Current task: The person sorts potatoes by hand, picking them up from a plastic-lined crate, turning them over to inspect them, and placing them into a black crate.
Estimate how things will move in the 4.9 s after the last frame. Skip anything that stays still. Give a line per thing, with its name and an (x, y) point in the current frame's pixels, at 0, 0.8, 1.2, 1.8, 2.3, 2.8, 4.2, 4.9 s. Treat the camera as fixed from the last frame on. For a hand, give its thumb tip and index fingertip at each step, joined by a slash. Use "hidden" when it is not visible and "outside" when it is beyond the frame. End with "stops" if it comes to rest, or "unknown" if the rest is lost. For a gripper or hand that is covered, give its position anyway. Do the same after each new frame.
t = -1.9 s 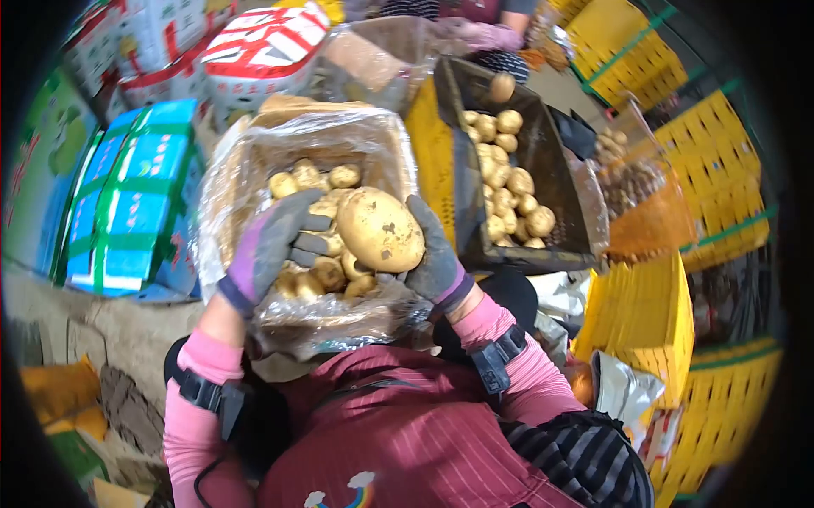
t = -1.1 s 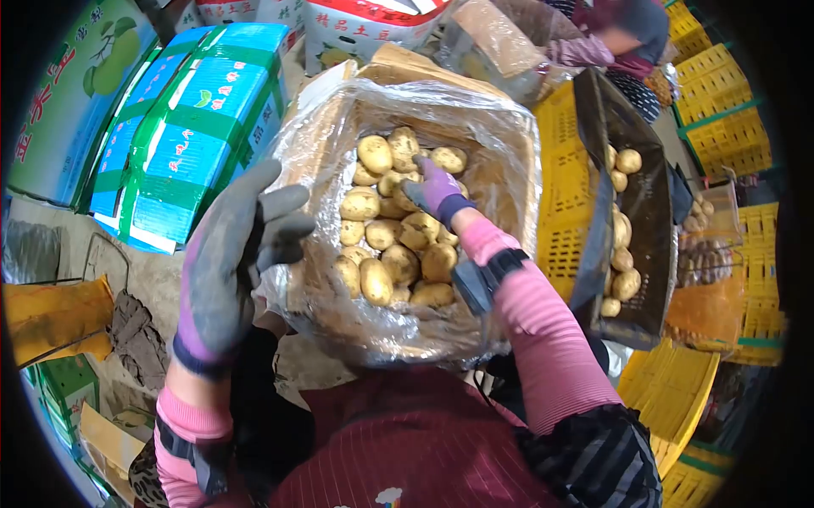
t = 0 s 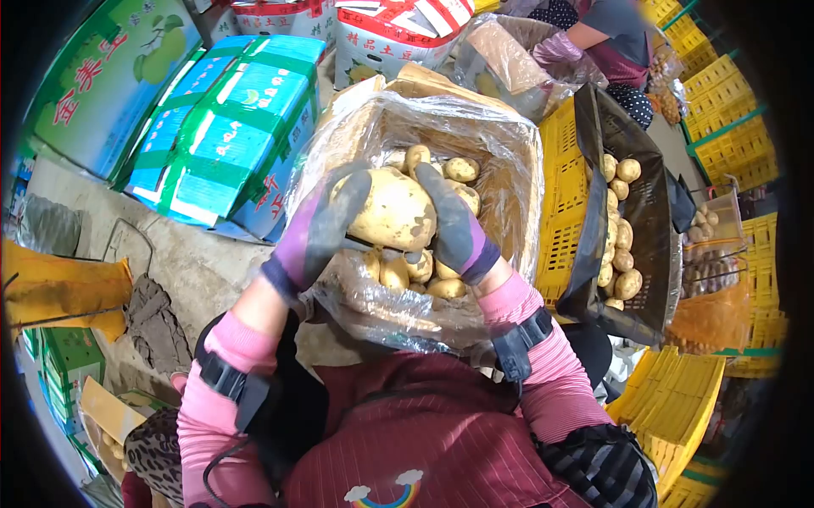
long mud-speckled potato: (387, 210) (416, 226) (457, 244) (487, 269) (585, 257) hidden hidden hidden
left hand: (353, 191)/(357, 163) (368, 178)/(403, 183) (424, 205)/(444, 211) (472, 249)/(480, 222) (487, 215)/(498, 219) (343, 166)/(375, 170) (438, 222)/(454, 225) (328, 161)/(359, 162)
right hand: (432, 164)/(387, 181) (421, 257)/(457, 182) (523, 221)/(490, 221) (527, 249)/(519, 229) (615, 256)/(614, 235) (494, 222)/(492, 189) (564, 257)/(522, 237) (364, 273)/(355, 245)

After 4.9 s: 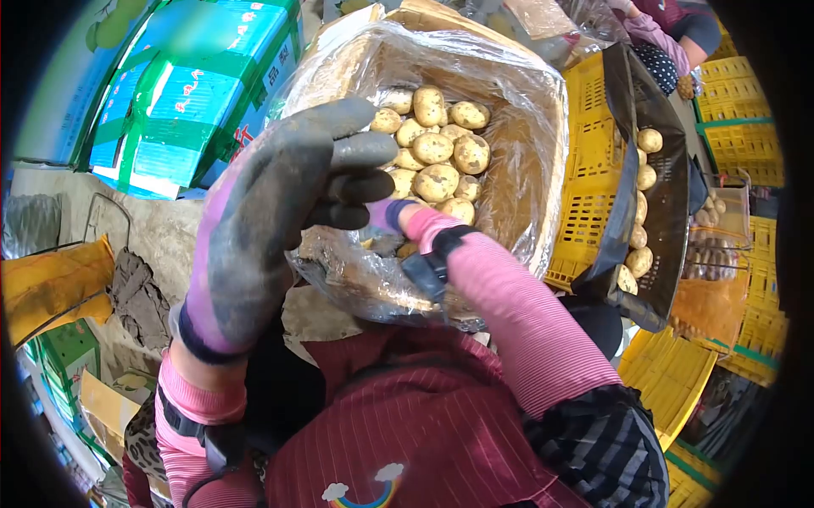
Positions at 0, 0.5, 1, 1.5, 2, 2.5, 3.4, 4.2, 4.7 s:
oblong potato with a dark patch: hidden (414, 225) (478, 256) (473, 252) (506, 235) (556, 256) (672, 229) hidden hidden
plump mud-stained potato: (435, 182) (435, 182) (435, 182) (435, 182) (435, 182) (435, 182) (435, 182) (425, 178) (452, 247)
left hand: (290, 123)/(350, 114) (325, 165)/(361, 123) (444, 234)/(446, 178) (453, 206)/(457, 186) (492, 244)/(488, 153) (522, 269)/(504, 167) (385, 142)/(396, 114) (340, 173)/(365, 132) (408, 165)/(438, 154)
right hand: (357, 235)/(345, 202) (415, 238)/(414, 190) (476, 303)/(514, 187) (521, 205)/(497, 162) (551, 209)/(483, 195) (600, 230)/(536, 210) (601, 178)/(580, 156) (419, 187)/(427, 154) (460, 280)/(491, 159)

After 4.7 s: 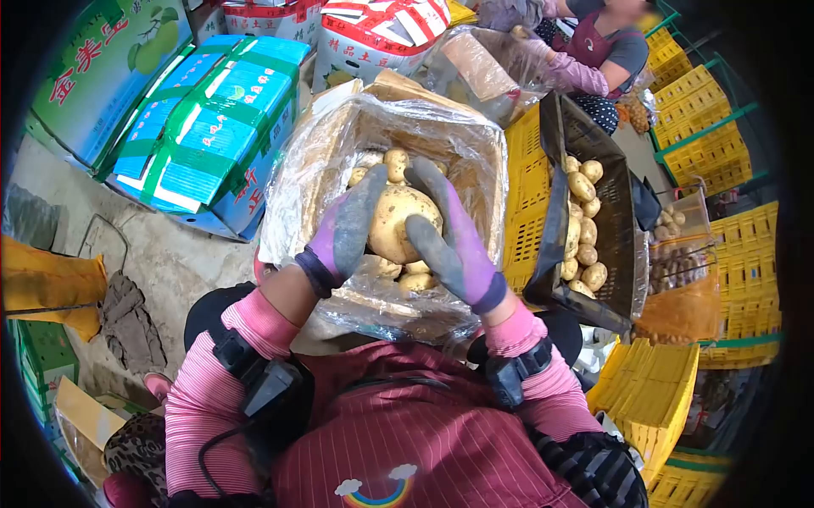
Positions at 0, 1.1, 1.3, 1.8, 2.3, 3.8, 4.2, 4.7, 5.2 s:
plump mud-stained potato: (403, 224) (415, 216) (409, 222) (414, 228) (437, 229) (613, 224) hidden hidden hidden
left hand: (375, 176)/(395, 177) (390, 168)/(414, 173) (373, 171)/(401, 168) (405, 193)/(405, 166) (390, 187)/(391, 163) (404, 178)/(399, 155) (371, 163)/(383, 161) (352, 173)/(355, 170) (333, 162)/(340, 159)
right hand: (405, 227)/(420, 165) (429, 232)/(461, 170) (413, 248)/(443, 176) (464, 207)/(443, 185) (484, 206)/(443, 190) (624, 227)/(598, 210) (519, 196)/(508, 173) (387, 265)/(391, 262) (416, 270)/(412, 249)

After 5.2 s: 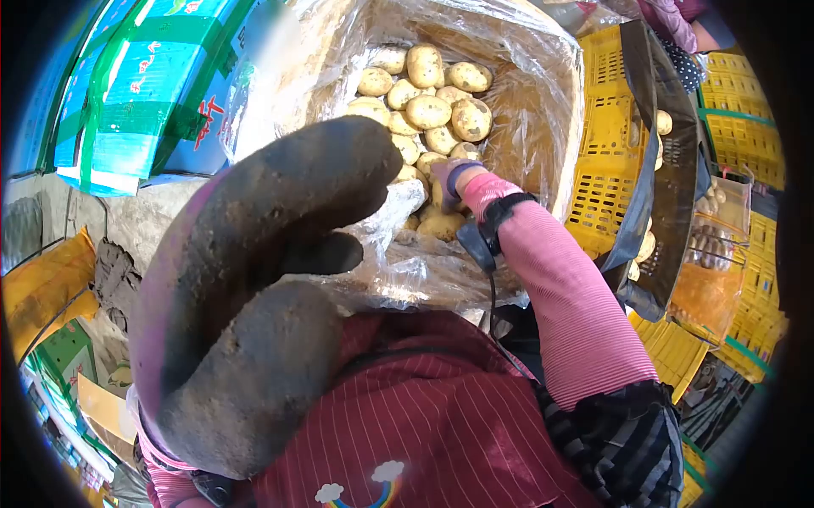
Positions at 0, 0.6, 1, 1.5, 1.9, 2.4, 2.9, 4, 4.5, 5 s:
rounded golden potato: (441, 193) (438, 180) (483, 244) (540, 219) (513, 244) (672, 212) hidden hidden hidden hidden
smooth elongated yellow potato: (440, 225) (440, 225) (440, 225) (440, 225) (440, 225) (440, 225) (440, 225) (424, 206) (472, 246) (511, 271)
left hand: (227, 362)/(313, 130) (321, 225)/(344, 142) (493, 341)/(462, 163) (466, 239)/(477, 131) (507, 286)/(538, 191) (500, 223)/(514, 189) (370, 206)/(403, 129) (321, 216)/(342, 130) (422, 228)/(422, 174) (486, 230)/(461, 217)
right hand: (446, 209)/(441, 177) (435, 193)/(446, 152) (491, 323)/(511, 188) (649, 251)/(554, 180) (621, 252)/(522, 198) (710, 268)/(673, 201) (387, 197)/(387, 182) (413, 207)/(406, 186) (573, 270)/(500, 196) (519, 341)/(556, 221)

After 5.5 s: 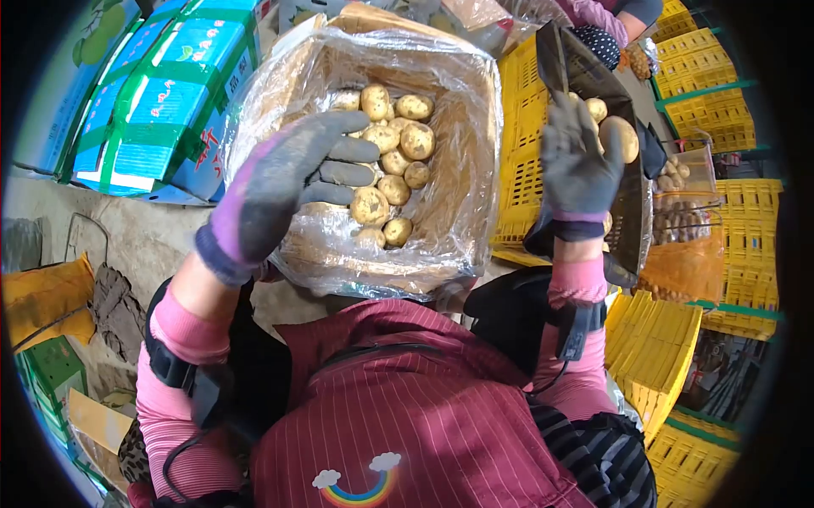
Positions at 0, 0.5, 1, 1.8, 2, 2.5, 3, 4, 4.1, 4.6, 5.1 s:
heavily mud-caked potato: hidden hidden hidden (351, 171) (369, 188) (424, 168) (428, 152) (435, 149) (433, 155) (443, 147) (442, 145)
left hand: (323, 110)/(363, 123) (282, 100)/(305, 121) (257, 103)/(286, 121) (329, 196)/(329, 136) (364, 175)/(356, 135) (415, 133)/(403, 141) (439, 142)/(418, 114) (447, 155)/(430, 104) (435, 149)/(424, 108) (432, 130)/(429, 118) (426, 156)/(430, 114)
right hand: (613, 126)/(578, 98) (366, 244)/(361, 234) (359, 243)/(359, 224) (362, 212)/(353, 140) (357, 220)/(368, 141) (463, 129)/(441, 115) (459, 136)/(430, 119) (470, 123)/(417, 120) (463, 129)/(412, 127) (478, 128)/(440, 124) (476, 127)/(440, 121)

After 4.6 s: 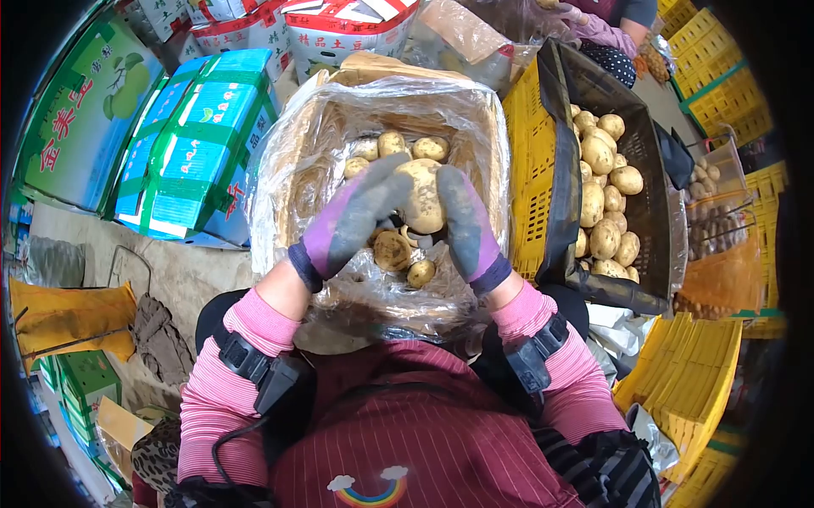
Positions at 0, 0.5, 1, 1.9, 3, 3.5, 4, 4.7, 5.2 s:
small pale yellow potato: hidden hidden hidden hidden hidden hidden (385, 268) (460, 207) (452, 185)
left hand: (400, 183)/(408, 168) (399, 208)/(405, 165) (382, 206)/(395, 152) (370, 230)/(369, 213) (371, 276)/(371, 274) (363, 277)/(362, 271) (395, 273)/(403, 270) (405, 177)/(434, 200) (429, 199)/(427, 156)
right hand: (452, 173)/(421, 173) (449, 173)/(420, 170) (455, 162)/(406, 171) (544, 155)/(498, 139) (554, 197)/(547, 167) (549, 203)/(562, 166) (542, 203)/(544, 189) (464, 223)/(461, 174) (488, 163)/(442, 163)

